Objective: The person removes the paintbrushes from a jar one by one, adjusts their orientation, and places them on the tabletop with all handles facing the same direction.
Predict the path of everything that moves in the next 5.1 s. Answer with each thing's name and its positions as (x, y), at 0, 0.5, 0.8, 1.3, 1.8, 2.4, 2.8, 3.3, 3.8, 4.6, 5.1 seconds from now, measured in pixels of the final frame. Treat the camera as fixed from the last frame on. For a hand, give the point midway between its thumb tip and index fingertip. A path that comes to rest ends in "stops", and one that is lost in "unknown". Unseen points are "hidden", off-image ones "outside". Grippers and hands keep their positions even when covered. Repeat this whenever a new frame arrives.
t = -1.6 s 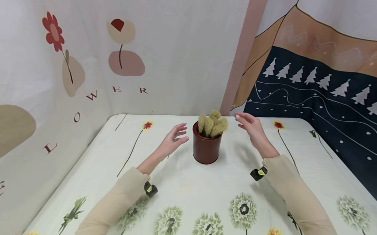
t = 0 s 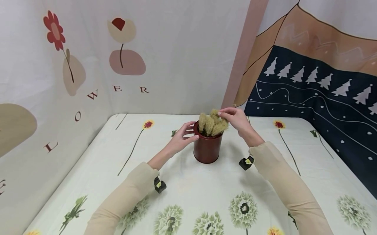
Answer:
narrow orange-handled paintbrush: (215, 116) (216, 113) (219, 111) (226, 105) (236, 97) (241, 108) (240, 125) (238, 139) (235, 147) (232, 154) (232, 158)
right hand: (214, 113) (217, 107) (223, 100) (235, 88) (247, 78) (250, 85) (243, 101) (236, 115) (231, 124) (228, 132) (227, 136)

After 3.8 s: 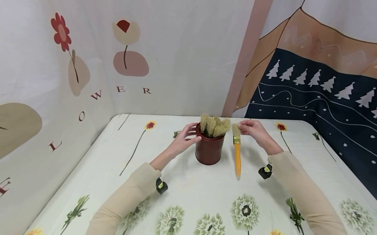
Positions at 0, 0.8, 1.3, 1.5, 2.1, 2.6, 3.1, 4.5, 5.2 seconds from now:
narrow orange-handled paintbrush: (237, 149) (234, 155) (234, 159) stops
wide orange-handled paintbrush: (223, 127) (223, 127) (223, 127) (223, 127) (223, 127) (223, 127) (223, 127) (227, 123) (231, 116)
right hand: (233, 126) (230, 134) (229, 138) (229, 139) (232, 136) (230, 126) (225, 118) (225, 115) (236, 100)

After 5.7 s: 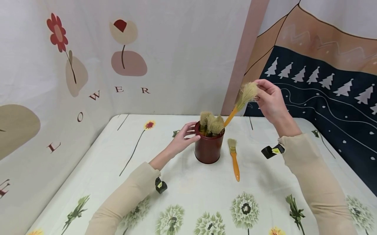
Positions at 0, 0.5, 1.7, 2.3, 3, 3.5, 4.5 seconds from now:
wide orange-handled paintbrush: (239, 106) (248, 108) (256, 135) (255, 142) (254, 149) (252, 153) (249, 158)
right hand: (248, 86) (255, 85) (257, 112) (254, 120) (250, 128) (249, 133) (246, 140)

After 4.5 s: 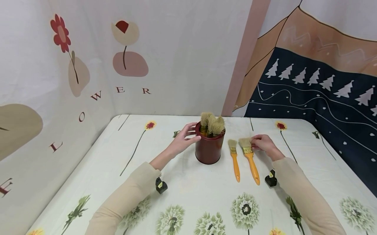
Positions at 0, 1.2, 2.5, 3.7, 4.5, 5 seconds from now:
right hand: (246, 140) (242, 137) (221, 137) (215, 128) (216, 127) (219, 123)

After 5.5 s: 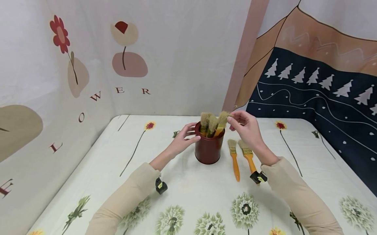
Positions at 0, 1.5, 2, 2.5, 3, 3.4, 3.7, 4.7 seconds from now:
medium orange-handled paintbrush: (221, 126) (241, 113) (247, 116) (250, 122) (255, 130) (260, 134) (261, 137) (265, 150)
right hand: (224, 117) (256, 101) (260, 102) (257, 108) (262, 112) (263, 114) (263, 117) (259, 129)

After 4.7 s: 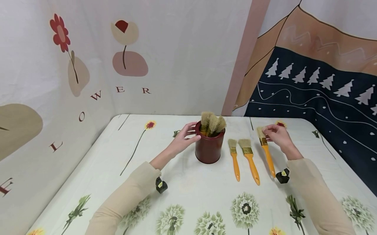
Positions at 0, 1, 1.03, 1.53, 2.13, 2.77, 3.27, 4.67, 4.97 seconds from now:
medium orange-handled paintbrush: (266, 149) (264, 156) (264, 156) (264, 159) (262, 154) stops
right hand: (259, 129) (256, 138) (256, 138) (257, 142) (256, 134) (243, 130) (237, 127) (212, 121) (211, 121)

